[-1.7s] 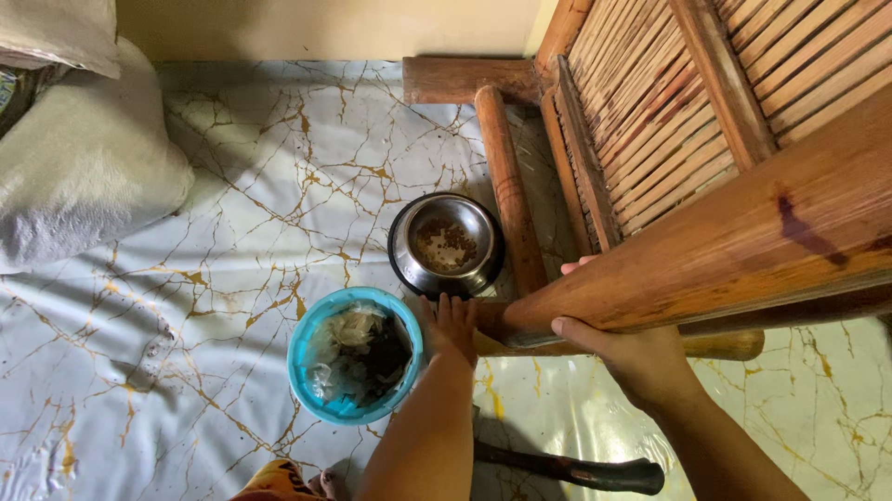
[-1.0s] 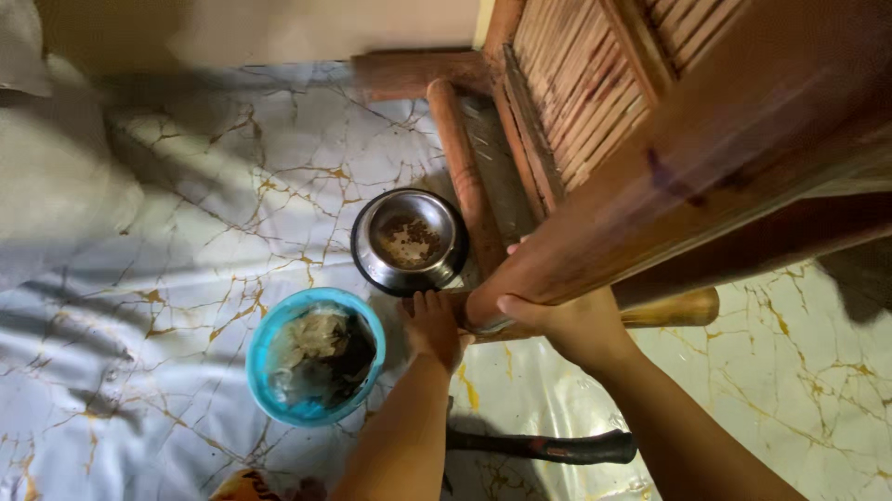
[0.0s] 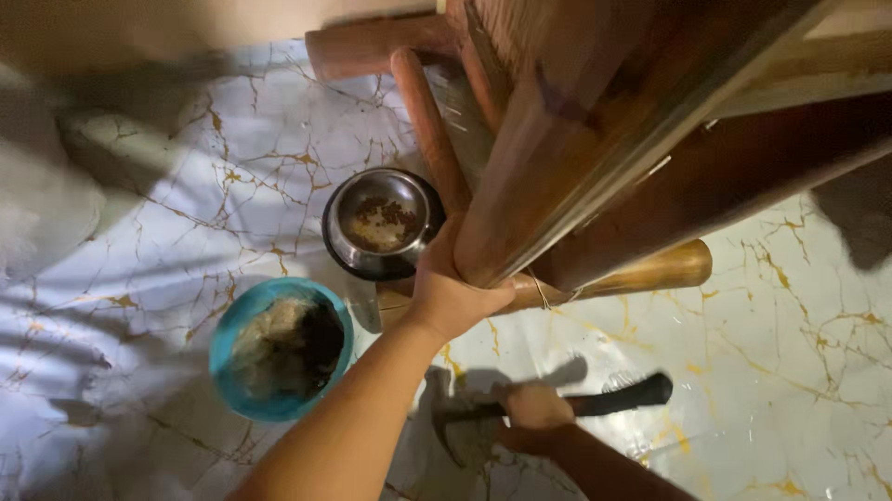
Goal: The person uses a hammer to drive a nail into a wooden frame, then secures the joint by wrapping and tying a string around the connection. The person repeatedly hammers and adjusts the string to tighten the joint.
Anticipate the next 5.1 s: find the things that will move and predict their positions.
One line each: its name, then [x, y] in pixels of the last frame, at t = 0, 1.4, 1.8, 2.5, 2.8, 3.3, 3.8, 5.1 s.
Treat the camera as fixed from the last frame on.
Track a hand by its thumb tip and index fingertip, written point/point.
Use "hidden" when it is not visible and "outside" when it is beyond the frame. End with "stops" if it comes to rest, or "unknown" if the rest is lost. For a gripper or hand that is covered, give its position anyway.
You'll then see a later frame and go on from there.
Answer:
black-handled claw hammer: [546, 408] [542, 372] [541, 375] [594, 337] [598, 347] [592, 345] [600, 319] [569, 377]
right hand: [502, 426]/[503, 404] [486, 407]/[498, 388] [488, 398]/[494, 380] [541, 379]/[558, 354] [540, 396]/[549, 373] [542, 397]/[558, 365] [541, 359]/[548, 348] [521, 418]/[540, 393]

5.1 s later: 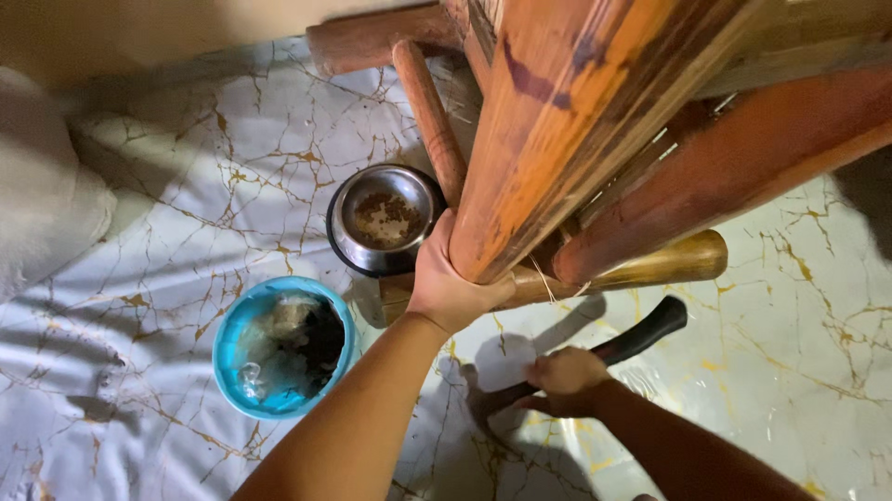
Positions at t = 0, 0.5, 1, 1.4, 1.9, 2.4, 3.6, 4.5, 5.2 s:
black-handled claw hammer: [571, 367] [538, 414] [530, 424] stops
left hand: [514, 276]/[484, 216] [512, 274]/[485, 221] [508, 275]/[480, 218] [515, 285]/[478, 218] [601, 261]/[527, 129] [588, 266]/[492, 105] [509, 250]/[500, 144] [307, 351]/[326, 346] [329, 349]/[338, 339]
right hand: [522, 409]/[542, 384] [507, 423]/[506, 410] [495, 357]/[490, 300] [499, 376]/[498, 310] [636, 254]/[619, 190] [621, 216]/[622, 200] [488, 126]/[598, 54] [501, 118]/[641, 60] [414, 295]/[492, 293]

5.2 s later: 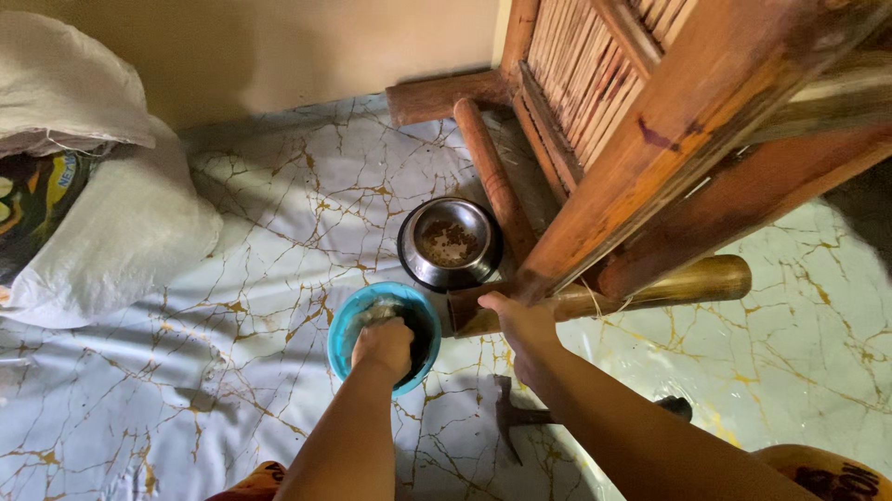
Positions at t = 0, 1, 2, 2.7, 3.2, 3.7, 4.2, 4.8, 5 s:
black-handled claw hammer: [546, 416] [546, 416] [546, 416] [546, 416] [578, 419] [592, 424] [653, 395] [633, 430] [628, 428]
left hand: [401, 348]/[407, 341] [396, 346]/[397, 346] [548, 369]/[545, 359] [536, 321]/[535, 313] [535, 323]/[533, 324] [567, 318]/[562, 321] [485, 356]/[484, 354] [504, 194]/[497, 194] [492, 206]/[492, 198]
right hand: [481, 298]/[538, 300] [497, 322]/[500, 314] [569, 372]/[568, 378] [560, 322]/[557, 331] [582, 427]/[577, 408] [581, 440]/[571, 428] [634, 410]/[629, 407] [624, 440]/[620, 431] [621, 443]/[618, 432]

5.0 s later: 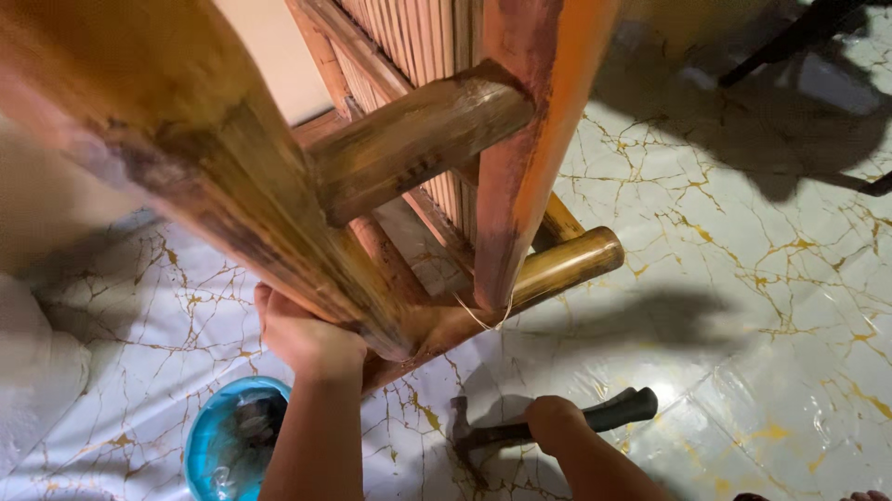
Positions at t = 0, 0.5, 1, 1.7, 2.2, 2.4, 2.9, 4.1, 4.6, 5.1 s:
black-handled claw hammer: [552, 426] [455, 481] [455, 481] [455, 481] [455, 481] [455, 481] [455, 481] [455, 481] hidden hidden
left hand: [278, 277]/[281, 266] [296, 277]/[287, 275] [261, 291]/[275, 293] [303, 273]/[312, 274] [296, 272]/[306, 274] [293, 275]/[301, 276] [281, 260]/[290, 263] [276, 263]/[289, 262] [269, 269]/[275, 266] [299, 373]/[273, 379]
right hand: [550, 441]/[549, 430] [477, 379]/[480, 362] [401, 376]/[410, 300] [334, 373]/[352, 269] [335, 367]/[355, 270] [338, 369]/[363, 268] [341, 353]/[367, 242] [345, 361]/[361, 269] [334, 360]/[340, 258] [511, 238]/[617, 159]

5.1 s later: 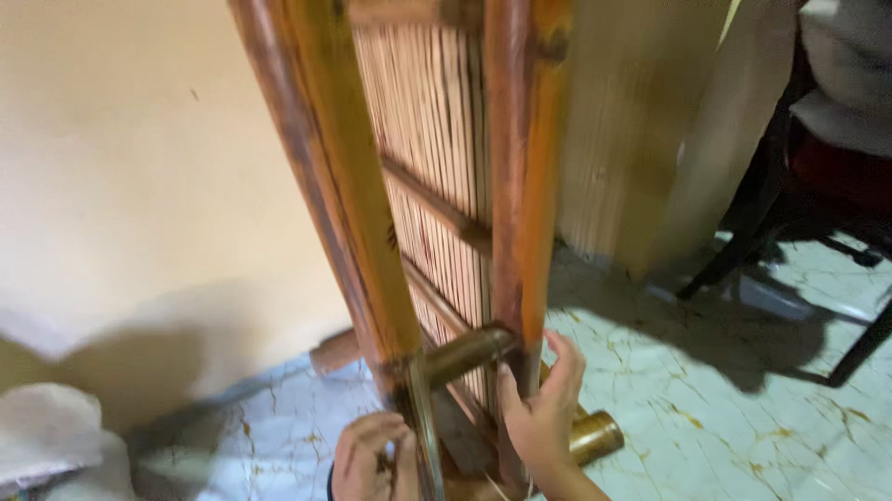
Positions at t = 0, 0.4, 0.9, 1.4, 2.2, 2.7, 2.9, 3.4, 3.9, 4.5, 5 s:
left hand: [405, 431]/[396, 431] [452, 389]/[449, 387] [503, 386]/[505, 367] [492, 381]/[497, 350] [439, 466]/[433, 452] [372, 442]/[376, 435] outside unknown
right hand: [504, 369]/[547, 336] [531, 412]/[569, 365] [515, 419]/[533, 373] [516, 412]/[527, 370] [277, 418]/[366, 262] [313, 493]/[401, 354] [326, 470]/[409, 343] [361, 486]/[412, 380] [397, 486]/[456, 368] [390, 408]/[440, 309] [443, 201]/[405, 198]

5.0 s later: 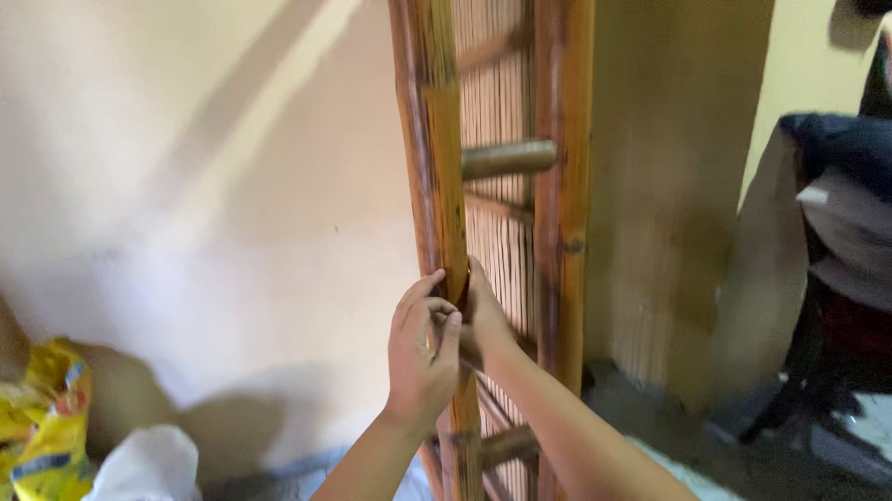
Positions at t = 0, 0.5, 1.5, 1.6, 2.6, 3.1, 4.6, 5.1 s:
left hand: [454, 317]/[450, 311] [450, 370]/[446, 367] [418, 398]/[429, 389] [418, 397]/[429, 388] [419, 396]/[426, 389] [420, 398]/[424, 396] [497, 388]/[498, 386] [496, 387]/[499, 378]
right hand: [471, 263]/[451, 261] [464, 385]/[471, 325] outside/[493, 475] outside/[491, 473] outside/[478, 479] outside/[484, 461] [544, 482]/[550, 472] [535, 484]/[540, 469]

